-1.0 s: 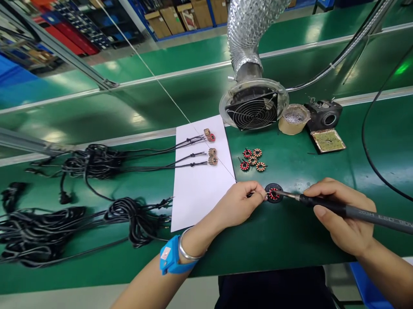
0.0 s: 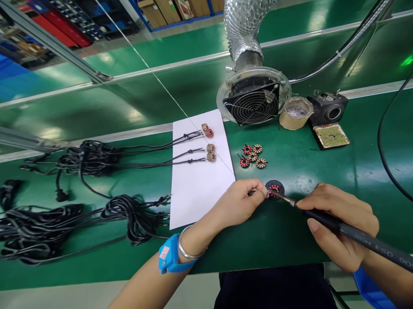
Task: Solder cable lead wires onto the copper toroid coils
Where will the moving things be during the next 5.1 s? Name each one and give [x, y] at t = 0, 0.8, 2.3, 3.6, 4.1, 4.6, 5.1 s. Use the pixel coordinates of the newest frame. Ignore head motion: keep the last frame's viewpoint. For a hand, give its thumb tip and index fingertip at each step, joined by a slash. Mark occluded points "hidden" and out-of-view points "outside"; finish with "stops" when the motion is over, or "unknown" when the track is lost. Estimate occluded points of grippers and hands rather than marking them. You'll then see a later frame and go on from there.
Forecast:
soldering iron: [336, 226] [337, 212] [294, 200] [292, 203] [284, 212] [349, 220] [350, 238]
thin silver solder wire: [218, 157] [219, 157] [221, 151] [220, 149] [222, 157] stops
left hand: [266, 191]/[265, 201] [266, 191]/[265, 201] [268, 194]/[268, 208] [267, 199]/[270, 205] [267, 200]/[270, 213] [266, 200]/[268, 206] [265, 200]/[267, 207]
right hand: [313, 220]/[300, 209] [319, 212]/[314, 195] [279, 195]/[269, 193] [281, 199]/[269, 191] [279, 203]/[264, 197] [328, 214]/[339, 187] [331, 233]/[314, 221]

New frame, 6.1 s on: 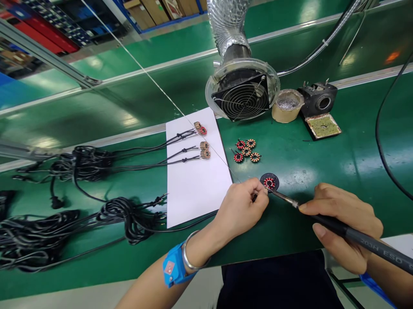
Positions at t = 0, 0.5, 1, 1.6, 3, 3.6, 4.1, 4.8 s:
soldering iron: [337, 227] [343, 227] [344, 225] [293, 185] [292, 196] [292, 199] [328, 194] [339, 198]
bundled black power cable: [131, 218] [132, 217] [133, 217] [131, 218] [132, 216] [130, 216] [130, 218] [144, 207]
left hand: [263, 194]/[264, 201] [262, 194]/[264, 200] [262, 194]/[264, 201] [260, 180]/[260, 193] [265, 183]/[263, 198] [266, 187]/[265, 202] [267, 181]/[267, 190] [268, 183]/[270, 189]
right hand: [318, 225]/[301, 214] [326, 227]/[309, 213] [325, 223]/[309, 207] [275, 181]/[267, 178] [276, 186]/[263, 182] [279, 190]/[264, 186] [297, 177]/[285, 167] [322, 197]/[310, 189]

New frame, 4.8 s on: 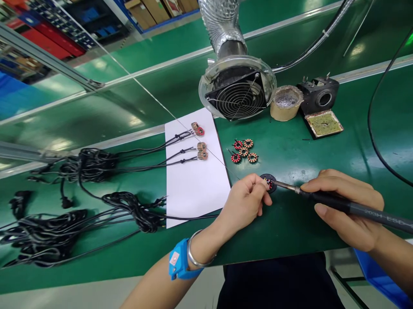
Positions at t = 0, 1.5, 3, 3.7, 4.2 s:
soldering iron: [337, 203] [343, 204] [293, 186] [293, 182] [296, 184]
red-core copper toroid coil: [268, 184] [268, 184] [275, 185] [272, 189] [269, 196]
bundled black power cable: [139, 210] [133, 214] [122, 219] [95, 229] [104, 224]
thin silver solder wire: [214, 155] [214, 160] [203, 129] stops
left hand: [265, 184]/[268, 190] [267, 189]/[265, 198] [265, 194]/[264, 183] [254, 198]/[259, 195] [257, 201]/[262, 198]
right hand: [319, 201]/[306, 193] [326, 201]/[311, 191] [277, 190]/[273, 183] [268, 190]/[268, 181] [272, 192]/[267, 182]

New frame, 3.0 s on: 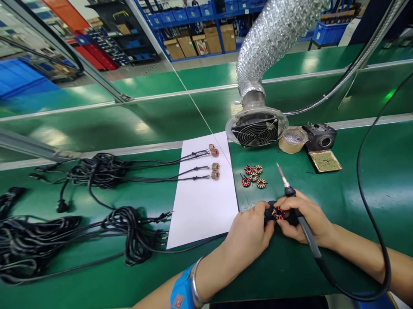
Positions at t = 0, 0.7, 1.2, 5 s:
soldering iron: [299, 215] [302, 212] [304, 214] [244, 190]
red-core copper toroid coil: [281, 213] [284, 217] [280, 223] [218, 176]
bundled black power cable: [131, 232] [122, 237] [126, 234] outside
left hand: [270, 221]/[269, 209] [265, 225]/[269, 221] [266, 227]/[271, 225] outside
right hand: [283, 218]/[281, 211] [278, 218]/[278, 208] [280, 220]/[278, 209] [219, 178]/[218, 176]

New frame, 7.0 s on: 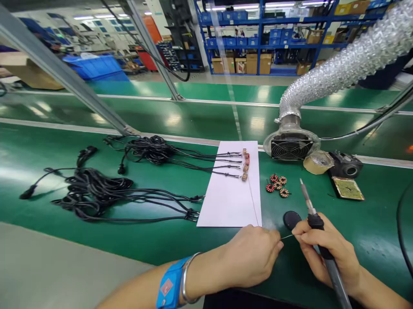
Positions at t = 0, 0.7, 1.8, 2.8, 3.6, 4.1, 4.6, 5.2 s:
soldering iron: [324, 249] [311, 206] [325, 224] [357, 194] [384, 204] [353, 253] [351, 243] [331, 216]
dark-core copper toroid coil: [284, 192] [294, 201] [296, 220] stops
thin silver solder wire: [253, 202] [253, 189] [264, 192] [266, 174] [274, 146] [271, 197] [270, 196] [255, 184]
short black wire piece: hidden hidden hidden hidden [349, 197] [311, 237] [310, 232] [303, 211]
left hand: [280, 245]/[278, 255] [285, 230]/[289, 227] [296, 214]/[284, 223] [291, 192]/[289, 193] [310, 177]/[307, 177] [319, 233]/[304, 244] [311, 228]/[299, 238] [284, 212]/[284, 215]
right hand: [306, 238]/[303, 243] [293, 206]/[299, 199] [309, 221]/[309, 214] [340, 189]/[346, 182] [356, 194]/[367, 191] [320, 244]/[339, 253] [321, 234]/[337, 228] [308, 213]/[310, 202]

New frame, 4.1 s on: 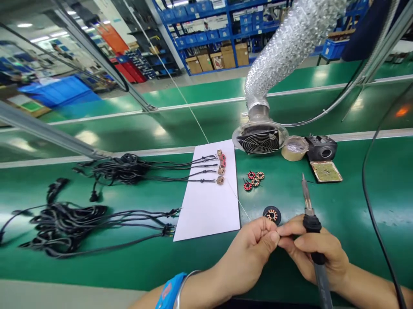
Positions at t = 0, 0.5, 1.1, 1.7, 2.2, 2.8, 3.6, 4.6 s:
soldering iron: [316, 246] [313, 235] [303, 206] [302, 207] [297, 210] [295, 214] [297, 213] [288, 216]
thin silver solder wire: [237, 199] [239, 198] [227, 186] [228, 189] [234, 190] stops
short black wire piece: [279, 234] [280, 229] [278, 205] [279, 206] hidden hidden hidden hidden
left hand: [284, 230]/[275, 242] [279, 224]/[271, 237] [259, 209]/[261, 212] [257, 207]/[260, 211] [266, 211]/[263, 221] [266, 209]/[265, 216] [272, 218]/[270, 228] [263, 215]/[264, 214]
right hand: [289, 240]/[297, 251] [290, 229]/[297, 223] [283, 206]/[282, 195] [287, 212]/[281, 199] [284, 212]/[277, 204] [282, 214]/[275, 210] [281, 210]/[278, 207] [285, 217]/[269, 210]

